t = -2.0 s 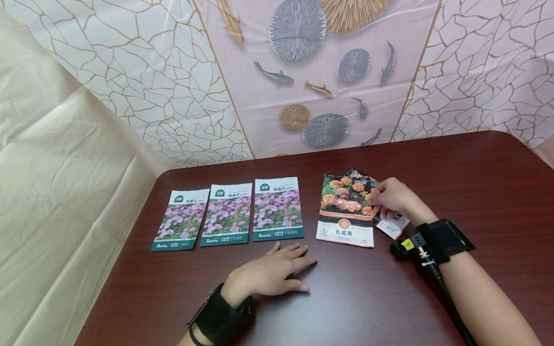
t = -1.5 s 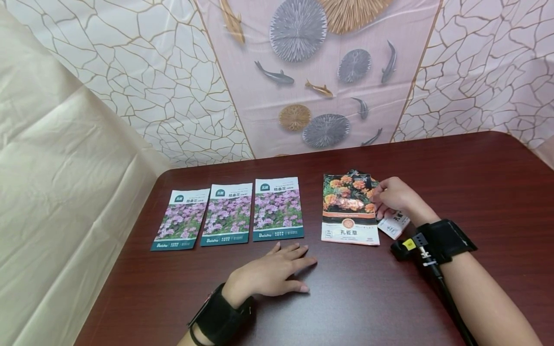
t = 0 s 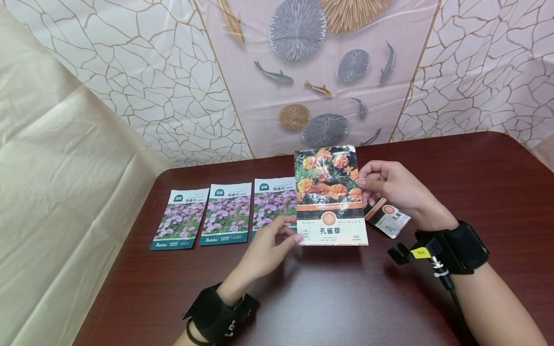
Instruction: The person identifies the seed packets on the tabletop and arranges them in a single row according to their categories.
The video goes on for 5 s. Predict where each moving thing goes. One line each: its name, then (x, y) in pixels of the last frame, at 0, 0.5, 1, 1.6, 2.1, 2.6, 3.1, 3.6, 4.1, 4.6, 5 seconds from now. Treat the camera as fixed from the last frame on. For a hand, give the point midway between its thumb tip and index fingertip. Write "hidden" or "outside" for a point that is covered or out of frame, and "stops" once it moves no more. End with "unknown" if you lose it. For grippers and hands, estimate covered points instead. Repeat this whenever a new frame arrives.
orange marigold seed packet: (329, 195) (323, 193) (314, 185) (310, 183) (317, 173) (327, 178) (329, 192) (329, 199) stops
left hand: (305, 228) (302, 230) (296, 224) (295, 223) (302, 225) (319, 252) (324, 265) (323, 264) unknown
right hand: (360, 183) (357, 181) (349, 192) (346, 206) (351, 197) (357, 198) (359, 206) (358, 211) (360, 214) (360, 216) (366, 207)

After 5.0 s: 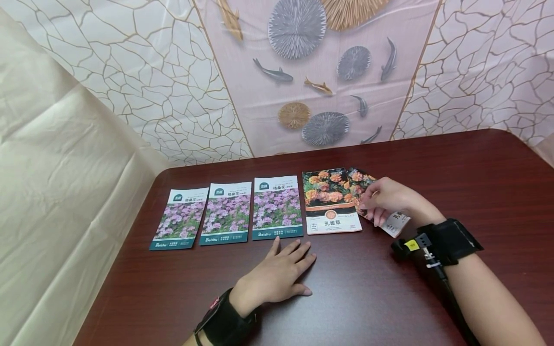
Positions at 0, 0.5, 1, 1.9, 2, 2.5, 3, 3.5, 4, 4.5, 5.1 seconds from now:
orange marigold seed packet: (381, 202) (381, 202) (381, 202) (381, 201) (381, 201) (381, 202) (381, 203) (381, 203) (381, 203) (385, 199) (392, 183)
right hand: (366, 206) (386, 189) (406, 195) (413, 202) (414, 201) (415, 205) (415, 204) (415, 205) (414, 206) (419, 201) (429, 191)

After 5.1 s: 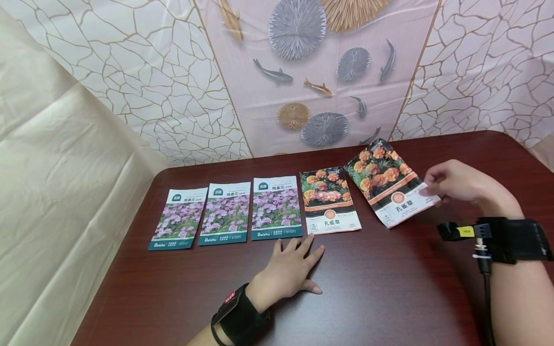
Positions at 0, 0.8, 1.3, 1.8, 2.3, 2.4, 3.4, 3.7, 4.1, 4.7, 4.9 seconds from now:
orange marigold seed packet: (390, 184) (397, 167) (398, 166) (396, 169) (397, 169) (396, 169) (396, 173) (395, 174) (395, 181) (391, 190) (389, 193)
left hand: (329, 266) (329, 266) (329, 266) (329, 268) (338, 267) (340, 264) (364, 216) (373, 210) (382, 212) (389, 227) (391, 235)
right hand: (428, 192) (432, 182) (434, 182) (431, 184) (432, 185) (432, 185) (435, 190) (433, 192) (431, 196) (424, 203) (421, 206)

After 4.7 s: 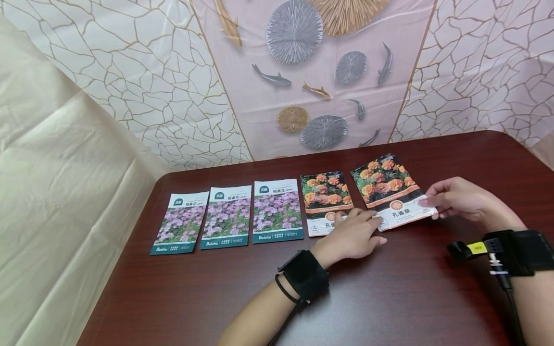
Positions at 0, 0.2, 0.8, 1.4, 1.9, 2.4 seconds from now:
right hand: (425, 204) (422, 207) (425, 217) (424, 220) (423, 218) (420, 216)

